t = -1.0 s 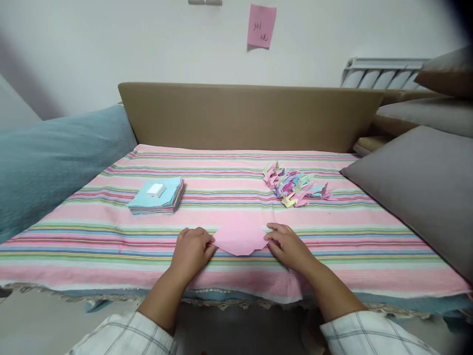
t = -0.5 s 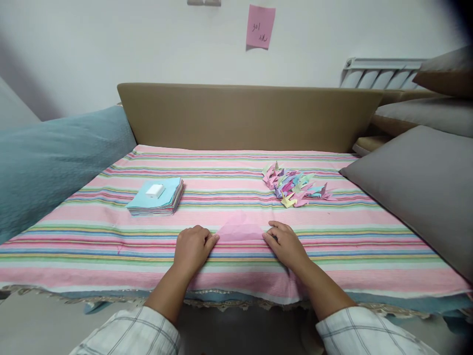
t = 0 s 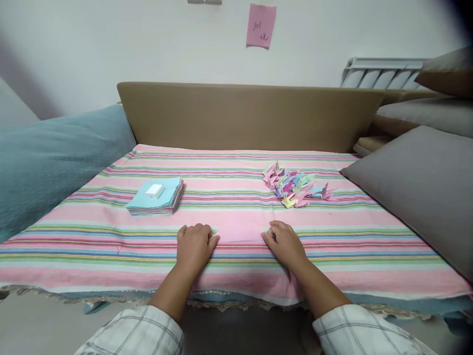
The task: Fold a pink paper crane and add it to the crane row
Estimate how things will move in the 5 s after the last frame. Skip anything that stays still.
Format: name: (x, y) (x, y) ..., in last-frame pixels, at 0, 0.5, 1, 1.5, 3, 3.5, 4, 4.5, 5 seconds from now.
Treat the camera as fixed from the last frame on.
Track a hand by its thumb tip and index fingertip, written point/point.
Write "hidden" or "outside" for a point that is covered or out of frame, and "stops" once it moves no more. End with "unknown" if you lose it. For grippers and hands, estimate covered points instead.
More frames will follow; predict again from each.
left hand: (216, 236)/(210, 239) (245, 259)/(251, 240) (252, 268)/(250, 239) (253, 248)/(247, 228) (258, 256)/(245, 224) (257, 260)/(244, 224) (257, 261)/(244, 223) (248, 264)/(245, 229) (232, 267)/(230, 240)
right hand: (264, 234)/(271, 241) (264, 234)/(269, 240) (264, 234)/(270, 240) (263, 232)/(269, 240) (263, 235)/(259, 232) (260, 246)/(249, 242) (268, 242)/(257, 236) (256, 248)/(244, 242) (259, 249)/(244, 242)

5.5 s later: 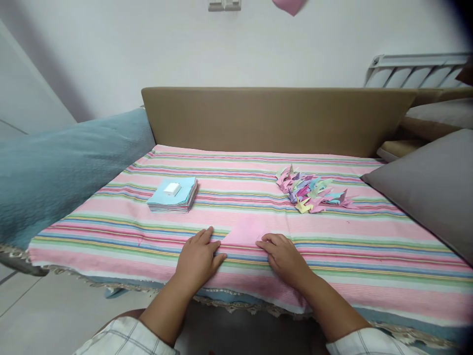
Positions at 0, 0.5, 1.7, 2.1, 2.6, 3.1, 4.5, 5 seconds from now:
pink origami paper sheet: (244, 233) (249, 232) (258, 230) (254, 240) (251, 240) (252, 234) (262, 239) (260, 240)
left hand: (223, 254)/(221, 246) (227, 243)/(228, 237) (231, 229)/(225, 236) (236, 227)/(230, 235) (243, 234)/(236, 231) (241, 234)/(236, 225) (254, 263)/(255, 256) (247, 254)/(251, 257)
right hand: (272, 252)/(256, 245) (273, 245)/(265, 234) (286, 234)/(282, 231) (273, 241)/(266, 234) (260, 250)/(254, 240) (260, 245)/(255, 235) (268, 247)/(264, 248) (264, 245)/(261, 246)

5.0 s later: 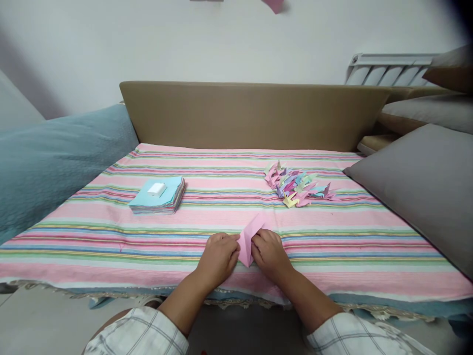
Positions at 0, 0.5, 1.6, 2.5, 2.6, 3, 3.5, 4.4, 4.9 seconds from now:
pink origami paper sheet: (248, 238) (245, 237) (250, 241) (248, 242) (248, 242) (247, 242) (246, 246) stops
left hand: (236, 253)/(240, 255) (231, 250)/(238, 231) (235, 249)/(238, 230) (235, 248)/(239, 233) (235, 248)/(239, 233) (235, 249)/(239, 233) (235, 249)/(239, 228) (236, 250)/(245, 236) (235, 252)/(246, 240)
right hand: (253, 243)/(250, 244) (248, 248)/(242, 240) (278, 224)/(274, 214) (273, 222)/(261, 215) (273, 223)/(260, 216) (269, 226)/(255, 220) (262, 231)/(250, 224) (257, 235)/(246, 234) (254, 242)/(247, 236)

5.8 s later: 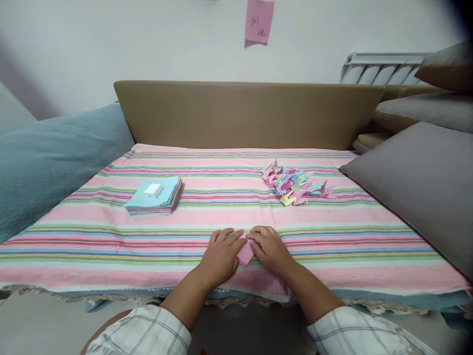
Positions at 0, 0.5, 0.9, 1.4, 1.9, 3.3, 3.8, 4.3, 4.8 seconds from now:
pink origami paper sheet: (245, 248) (245, 248) (244, 246) (243, 246) (245, 247) (238, 243) (234, 242) stops
left hand: (232, 255)/(248, 241) (234, 263)/(248, 255) (236, 269)/(249, 263) (234, 270)/(248, 262) (230, 269)/(247, 260) (224, 248)/(229, 248) (218, 248)/(226, 237) (219, 248)/(227, 238) (220, 242)/(228, 232)
right hand: (251, 241)/(245, 238) (253, 242)/(244, 237) (251, 241)/(243, 235) (251, 241)/(242, 235) (265, 245)/(253, 245) (251, 247)/(246, 246) (248, 245)/(246, 244) (248, 245)/(245, 243) (246, 246)/(243, 239)

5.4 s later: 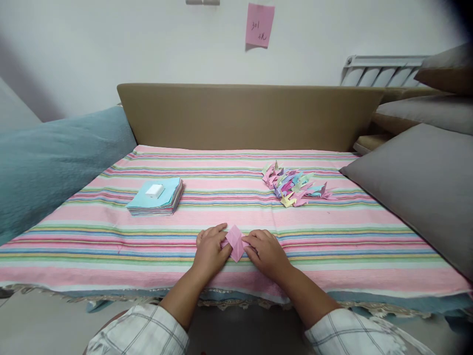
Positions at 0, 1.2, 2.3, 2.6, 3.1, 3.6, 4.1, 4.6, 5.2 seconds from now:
left hand: (228, 244)/(233, 240) (242, 261)/(240, 243) (244, 249)/(239, 226) (246, 248)/(241, 228) (235, 234)/(237, 226) (229, 236)/(231, 232) (225, 237)/(233, 232) (236, 251)/(236, 247) (233, 250)/(226, 250)
right hand: (245, 247)/(241, 241) (246, 248)/(242, 240) (257, 245)/(246, 229) (258, 233)/(252, 223) (254, 238)/(250, 225) (253, 239)/(249, 228) stops

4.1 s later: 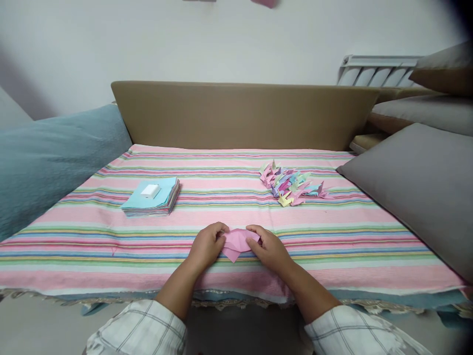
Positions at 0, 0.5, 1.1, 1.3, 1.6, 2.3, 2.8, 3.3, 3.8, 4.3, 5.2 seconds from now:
left hand: (222, 237)/(230, 233) (233, 252)/(233, 247) (230, 251)/(223, 251) (230, 251)/(223, 251) (229, 251)/(231, 237) (242, 252)/(241, 244) (242, 249)/(240, 242) (241, 250)/(238, 246) (237, 248)/(237, 238) (237, 248)/(240, 245) (235, 246)/(229, 253)
right hand: (249, 239)/(245, 228) (249, 238)/(245, 227) (246, 238)/(245, 228) (243, 250)/(245, 225) (242, 248)/(242, 234) (249, 235)/(249, 232) (252, 235)/(250, 231) (251, 234)/(250, 233) (255, 234)/(245, 233) (250, 254)/(244, 236) (246, 244)/(250, 247)

